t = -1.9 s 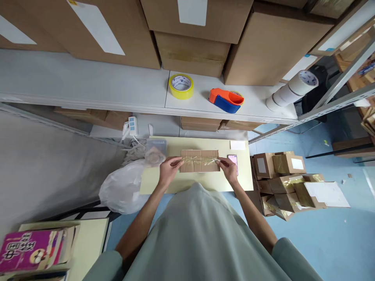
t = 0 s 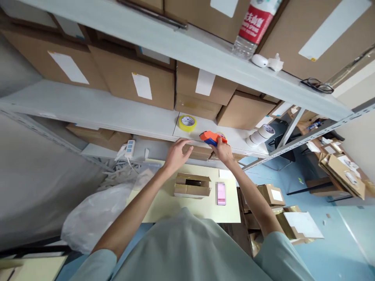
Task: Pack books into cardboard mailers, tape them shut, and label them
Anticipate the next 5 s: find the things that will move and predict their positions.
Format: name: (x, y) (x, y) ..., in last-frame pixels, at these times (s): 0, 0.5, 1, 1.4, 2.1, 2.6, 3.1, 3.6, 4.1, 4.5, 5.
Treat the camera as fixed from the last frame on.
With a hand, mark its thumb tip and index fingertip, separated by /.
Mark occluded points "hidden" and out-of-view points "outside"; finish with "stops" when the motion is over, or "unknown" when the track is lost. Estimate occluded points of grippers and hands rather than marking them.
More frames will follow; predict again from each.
orange and blue tape dispenser: (213, 139) (198, 168) (190, 184) (199, 184) (185, 178) (185, 177) (186, 181) (196, 178) (206, 183) (206, 184) (206, 187)
left hand: (192, 147)/(194, 143) (171, 169)/(175, 160) (168, 180)/(171, 182) (163, 183)/(167, 186) (177, 183)/(178, 185) (177, 189)/(175, 179) (183, 187)/(186, 178) (185, 185)/(186, 179) (184, 187)/(185, 180) (186, 183)/(184, 182) (180, 182)/(179, 183)
right hand: (210, 145)/(216, 139) (197, 176)/(199, 168) (187, 191)/(192, 179) (192, 189)/(203, 189) (177, 179)/(193, 179) (177, 179)/(193, 179) (179, 183)/(195, 182) (189, 181)/(205, 181) (200, 184)/(211, 184) (203, 187)/(210, 184) (205, 188)/(213, 191)

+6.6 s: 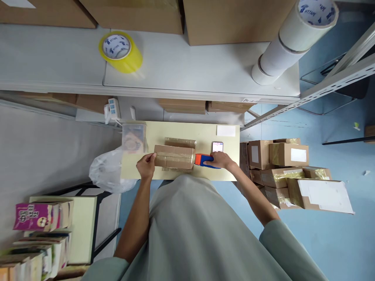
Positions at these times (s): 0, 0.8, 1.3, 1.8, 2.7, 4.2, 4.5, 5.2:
small cardboard mailer box: (175, 156) (171, 158) (156, 166) (156, 166) (166, 158) (172, 150) stops
orange and blue tape dispenser: (206, 161) (202, 161) (186, 122) (164, 64) (169, 64) stops
left hand: (154, 154)/(154, 154) (153, 155)/(153, 156) (133, 130)/(136, 122) (102, 99)/(105, 85) (161, 160)/(158, 161) (151, 161)/(154, 156) (152, 150)/(153, 143) (152, 155)/(151, 152)
right hand: (204, 163)/(211, 161) (200, 164)/(205, 163) (179, 129)/(195, 123) (162, 73)/(172, 62) (179, 161)/(189, 159) (191, 159)/(190, 158) (186, 148)/(189, 146) (182, 156)/(192, 152)

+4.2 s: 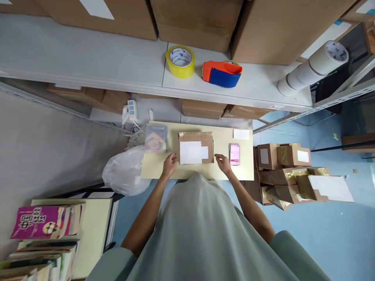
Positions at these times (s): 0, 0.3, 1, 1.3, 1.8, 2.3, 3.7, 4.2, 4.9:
book in translucent plastic sleeve: (156, 139) (156, 139) (156, 139) (156, 139) (156, 139) hidden hidden (157, 133) (175, 144)
left hand: (176, 158)/(179, 154) (180, 147)/(180, 141) (182, 151)/(178, 150) (175, 150)/(174, 153) (178, 151)/(178, 153) unknown
right hand: (215, 157)/(212, 156) (213, 146)/(213, 145) (212, 152)/(216, 150) (224, 149)/(222, 154) (223, 149)/(222, 156) (229, 148)/(229, 151) (234, 158)/(233, 160) (226, 152)/(224, 153) (187, 154)/(193, 136)

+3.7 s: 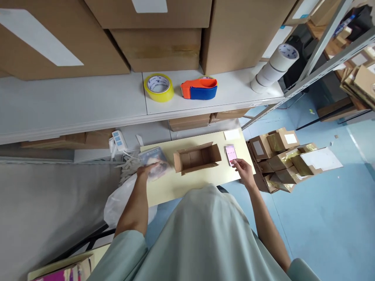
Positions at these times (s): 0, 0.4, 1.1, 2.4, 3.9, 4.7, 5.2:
book in translucent plastic sleeve: hidden (155, 157) (188, 162) (197, 164) hidden (204, 156) (204, 156)
right hand: (233, 160)/(233, 162) (225, 157)/(223, 157) (191, 172)/(191, 152) (203, 156)/(199, 149) unknown

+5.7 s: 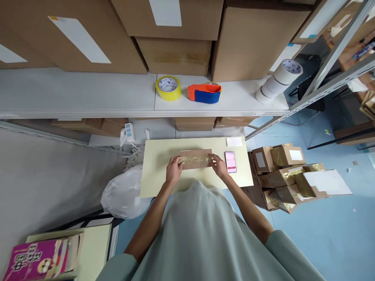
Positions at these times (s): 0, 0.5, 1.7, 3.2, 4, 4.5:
orange and blue tape dispenser: (204, 93) (204, 93) (204, 93) (182, 149) (176, 161) (180, 169)
left hand: (182, 162)/(183, 158) (182, 165)/(181, 161) (179, 159)/(179, 161) (156, 163)/(154, 155) (150, 173)/(155, 169) (154, 178)/(159, 172)
right hand: (212, 161)/(208, 154) (209, 164)/(208, 161) (209, 161)/(209, 162) (183, 159)/(186, 147) (178, 172)/(178, 159) (183, 179)/(183, 166)

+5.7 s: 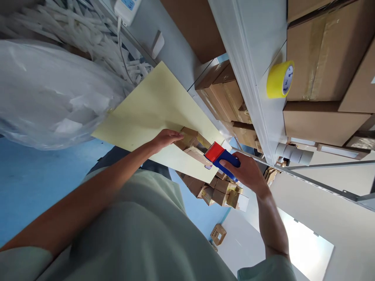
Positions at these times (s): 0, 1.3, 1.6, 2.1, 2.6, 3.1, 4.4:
small cardboard mailer box: (194, 145) (194, 146) (192, 144) (194, 147) (189, 143) (183, 143) (179, 140)
orange and blue tape dispenser: (223, 158) (215, 158) (211, 155) (212, 151) (212, 160) (204, 155) (214, 162)
left hand: (186, 136)/(182, 139) (192, 146)/(199, 140) (192, 147)/(199, 142) (194, 148)/(197, 142) (189, 151)/(195, 141) (194, 152)/(193, 139) (195, 140)/(185, 137)
right hand: (220, 161)/(229, 167) (216, 161)/(225, 163) (213, 159)/(223, 163) (215, 156)/(223, 160) (215, 163)/(220, 164) (210, 160)/(212, 156) (219, 166)/(220, 164)

